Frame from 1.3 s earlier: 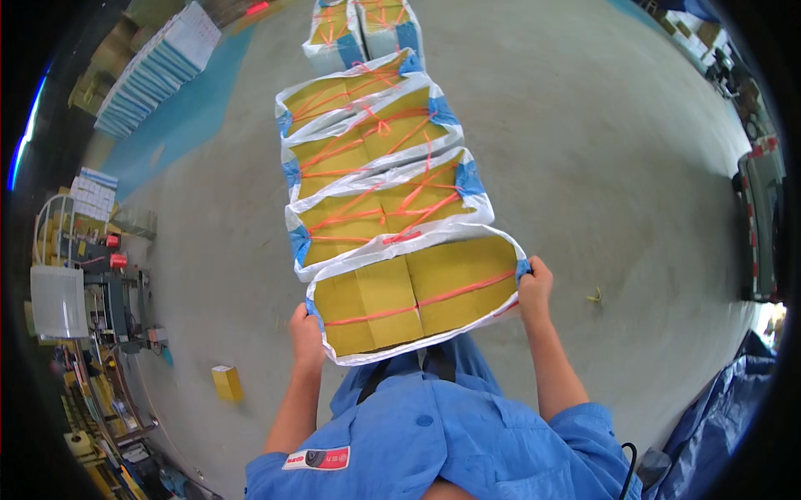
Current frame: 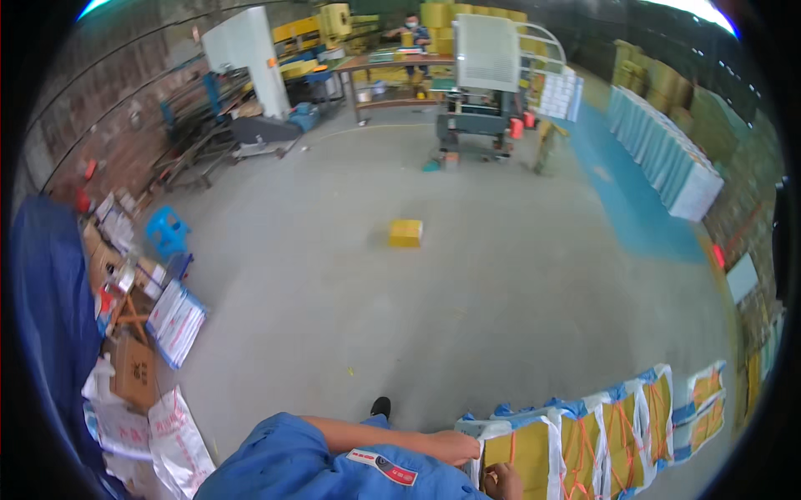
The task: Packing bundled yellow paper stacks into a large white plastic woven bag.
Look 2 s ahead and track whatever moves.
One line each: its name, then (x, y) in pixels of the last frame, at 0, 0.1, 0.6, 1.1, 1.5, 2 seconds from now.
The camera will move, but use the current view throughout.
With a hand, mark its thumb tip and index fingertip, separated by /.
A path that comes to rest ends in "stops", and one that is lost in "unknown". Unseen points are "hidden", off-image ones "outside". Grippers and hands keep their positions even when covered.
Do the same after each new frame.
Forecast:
left hand: (463, 459)/(471, 457) (463, 453)/(468, 451) (384, 431)/(400, 436) (369, 242)/(389, 234) (311, 165)/(322, 162) (313, 115)/(324, 111)
right hand: (486, 476)/(488, 470) (483, 458)/(482, 450) (366, 348)/(363, 348) (326, 276)/(327, 277) (329, 253)/(327, 257) (306, 199)/(309, 202)

